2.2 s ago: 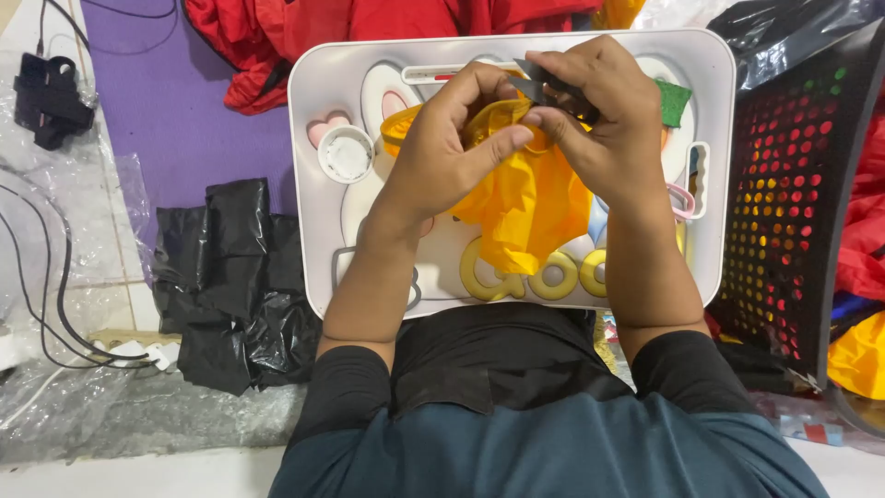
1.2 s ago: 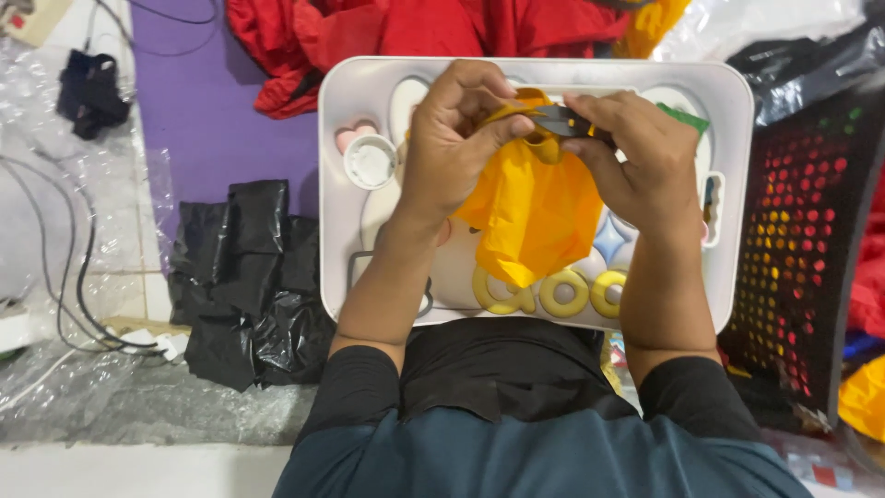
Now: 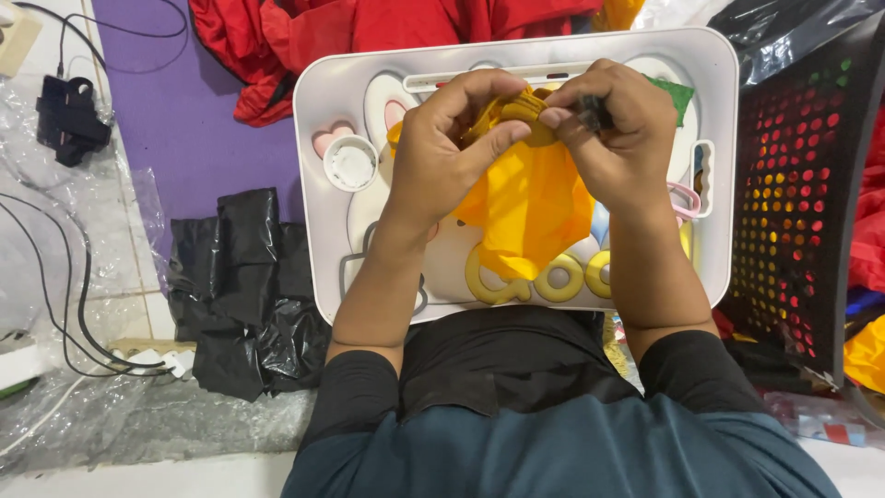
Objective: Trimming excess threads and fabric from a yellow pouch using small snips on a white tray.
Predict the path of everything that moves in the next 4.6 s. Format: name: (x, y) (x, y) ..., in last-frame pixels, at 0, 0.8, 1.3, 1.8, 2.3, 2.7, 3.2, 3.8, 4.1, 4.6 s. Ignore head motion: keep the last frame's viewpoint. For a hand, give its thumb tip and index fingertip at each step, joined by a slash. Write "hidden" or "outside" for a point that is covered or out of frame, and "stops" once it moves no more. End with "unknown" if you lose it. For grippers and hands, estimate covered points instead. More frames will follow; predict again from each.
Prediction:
small black thread snips: (595, 113) (596, 114) (594, 126) (590, 128) (572, 107) (550, 112) (542, 115) stops
left hand: (524, 127)/(519, 88) (520, 123)/(511, 83) (511, 118)/(513, 91) (525, 133)/(513, 101) (508, 122)/(507, 105) (501, 125)/(499, 103) (501, 125)/(499, 108) (501, 127)/(499, 105) (502, 123)/(504, 108) (502, 132)/(500, 106)
right hand: (547, 104)/(555, 109) (543, 101)/(552, 104) (564, 95)/(565, 103) (555, 100)/(558, 112) (549, 128)/(570, 87) (541, 124)/(559, 95) (536, 122)/(554, 99) (532, 125)/(554, 100) (538, 118)/(558, 101) (532, 132)/(553, 104)

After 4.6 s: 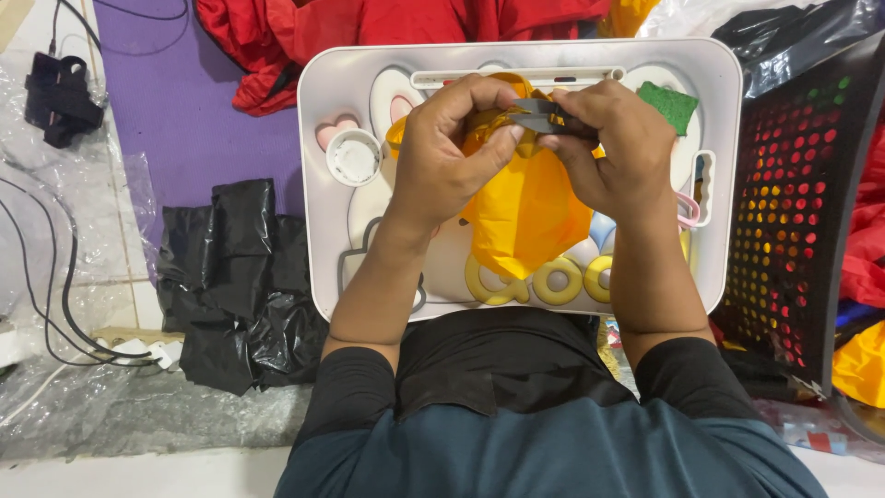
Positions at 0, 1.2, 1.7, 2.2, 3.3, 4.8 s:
small black thread snips: (556, 119) (553, 114) (550, 115) (583, 109) (583, 88) (616, 133)
left hand: (515, 130)/(514, 103) (519, 127)/(519, 105) (523, 126)/(523, 106) (521, 126)/(518, 102) (530, 126)/(532, 107) (510, 124)/(529, 126)
right hand: (543, 131)/(566, 105) (548, 120)/(561, 96) (544, 122)/(560, 103) (568, 125)/(591, 85) (569, 99)/(585, 70) (572, 116)/(572, 125)

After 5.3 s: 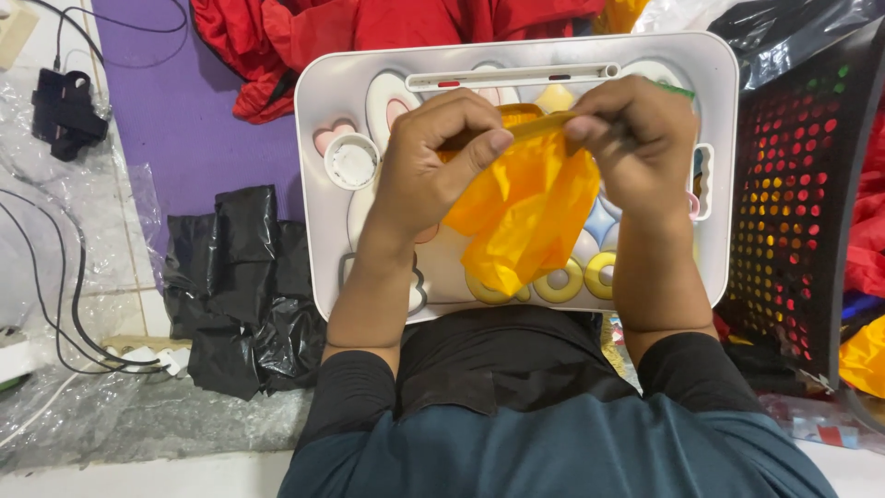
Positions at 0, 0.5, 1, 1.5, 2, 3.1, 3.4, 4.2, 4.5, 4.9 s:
yellow fabric pouch: (523, 196) (516, 191) (532, 179) (522, 200) (534, 170) (539, 180) (536, 175) (516, 171) (524, 186) (523, 177)
small black thread snips: (622, 136) (669, 108) (631, 130) (591, 176) (652, 175) (643, 135) (692, 119) (686, 92) (595, 160) (667, 118)
left hand: (510, 134)/(499, 149) (435, 128)/(428, 156) (498, 146)/(508, 133) (519, 154)/(525, 147) (457, 128)/(448, 126) (490, 148)/(488, 157) (470, 138)/(467, 154) (423, 125)/(429, 148) (502, 151)/(506, 161) (458, 123)/(451, 155)
right hand: (566, 121)/(575, 122) (613, 92)/(616, 101) (603, 88)/(591, 85) (531, 155)/(539, 143) (654, 107)/(660, 103) (584, 122)/(589, 121) (622, 104)/(629, 100) (638, 64)/(621, 55) (535, 156)/(527, 118) (610, 94)/(613, 97)

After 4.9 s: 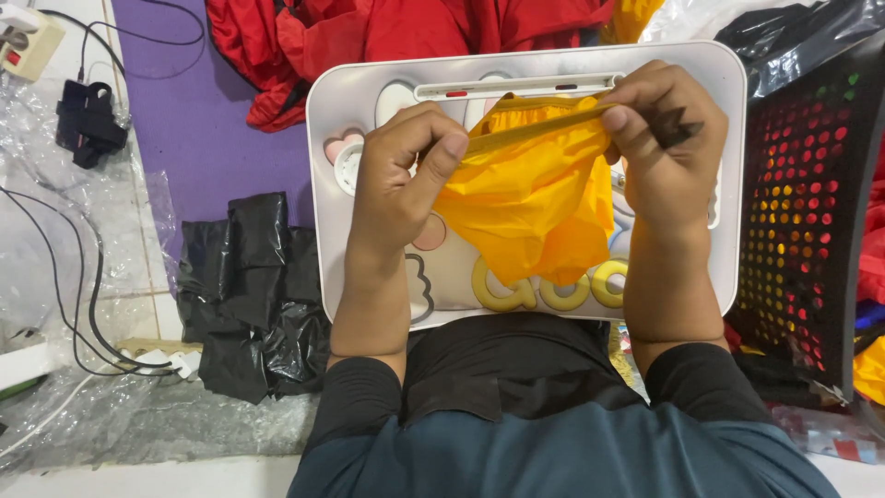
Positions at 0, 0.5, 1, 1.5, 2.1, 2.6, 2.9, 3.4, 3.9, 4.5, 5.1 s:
yellow fabric pouch: (528, 187) (522, 186) (518, 186) (505, 194) (507, 194) (516, 178) (514, 176) (503, 197) (507, 206) (494, 205) (488, 202)
small black thread snips: (671, 129) (703, 109) (736, 88) (684, 139) (657, 144) (709, 121) (709, 116) (658, 164) (626, 167) (600, 167) (590, 164)
left hand: (464, 135)/(458, 165) (441, 139)/(445, 161) (418, 142)/(427, 159) (462, 148)/(471, 158) (479, 158)/(470, 164) (460, 174)/(472, 144) (449, 178)/(449, 130) (476, 167)/(490, 142) (513, 150)/(515, 135) (526, 164)/(526, 129) (509, 141)/(521, 136)
right hand: (614, 106)/(617, 108) (642, 95)/(643, 93) (670, 77)/(668, 75) (633, 119)/(632, 76) (602, 117)/(603, 119) (667, 79)/(672, 86) (663, 71)/(666, 81) (600, 152)/(613, 108) (572, 148)/(570, 131) (542, 150)/(555, 137) (536, 145)/(557, 116)

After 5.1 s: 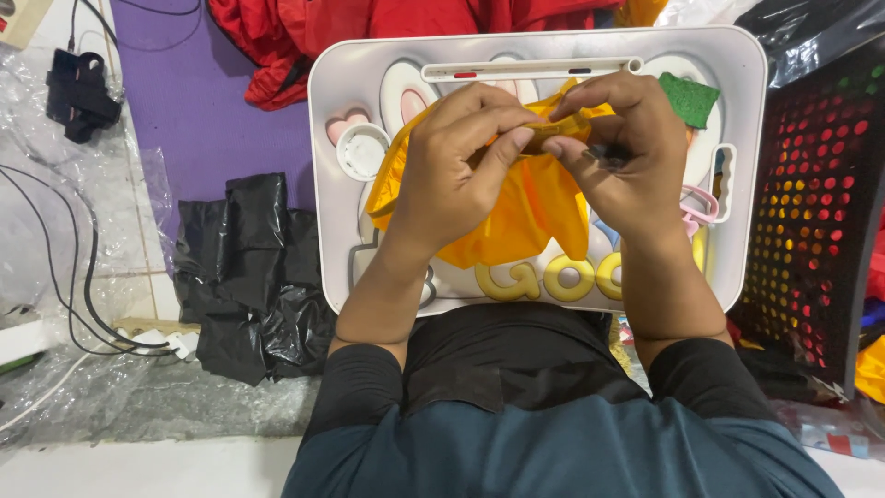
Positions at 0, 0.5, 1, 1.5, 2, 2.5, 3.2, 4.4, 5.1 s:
yellow fabric pouch: (501, 191) (500, 192) (499, 187) (497, 186) (496, 186) (494, 197) (489, 198) (485, 193) (482, 195)
small black thread snips: (608, 154) (631, 138) (616, 143) (595, 147) (573, 132) (559, 136) (561, 139) (564, 149) (564, 155)
left hand: (526, 127)/(538, 122) (546, 151)/(537, 111) (536, 139)/(528, 116) (533, 134)/(509, 116) (513, 130)/(484, 102) (517, 138)/(489, 108) (516, 143)/(488, 109) (528, 161)/(496, 123) (525, 166)/(492, 130)
right hand: (552, 132)/(576, 102) (564, 132)/(589, 111) (556, 137)/(571, 129) (548, 143)/(552, 140) (577, 144)/(575, 118) (560, 161)/(567, 116) (559, 162)/(569, 119) (567, 175)/(578, 128) (564, 180)/(580, 137)

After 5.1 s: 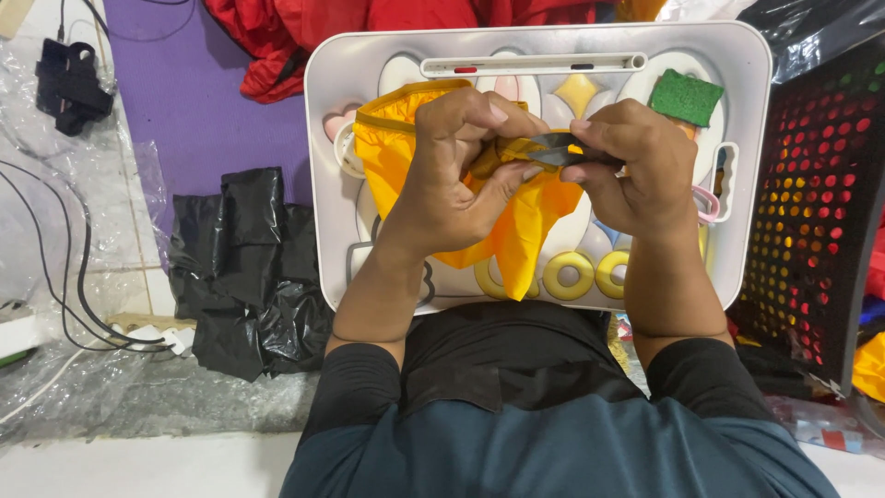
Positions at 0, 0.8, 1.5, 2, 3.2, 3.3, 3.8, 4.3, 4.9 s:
yellow fabric pouch: (484, 191) (488, 191) (486, 192) (485, 192) (489, 194) (490, 194) (499, 182) stops
small black thread snips: (567, 149) (611, 147) (568, 152) (569, 151) (560, 147) (560, 147) (635, 111) (619, 149) (606, 136)
left hand: (528, 161)/(496, 124) (527, 159)/(492, 122) (528, 165)/(498, 122) (531, 160)/(499, 120) (523, 149)/(481, 103) (523, 148)/(481, 105) (516, 136)/(525, 113) (545, 145)/(546, 101) (549, 142)/(543, 124)
right hand: (567, 175)/(583, 131) (599, 176)/(616, 123) (568, 162)/(582, 135) (568, 169)/(584, 136) (560, 172)/(581, 127) (559, 172)/(583, 129) (640, 132)/(646, 98) (568, 142)/(592, 135) (566, 120)/(585, 114)

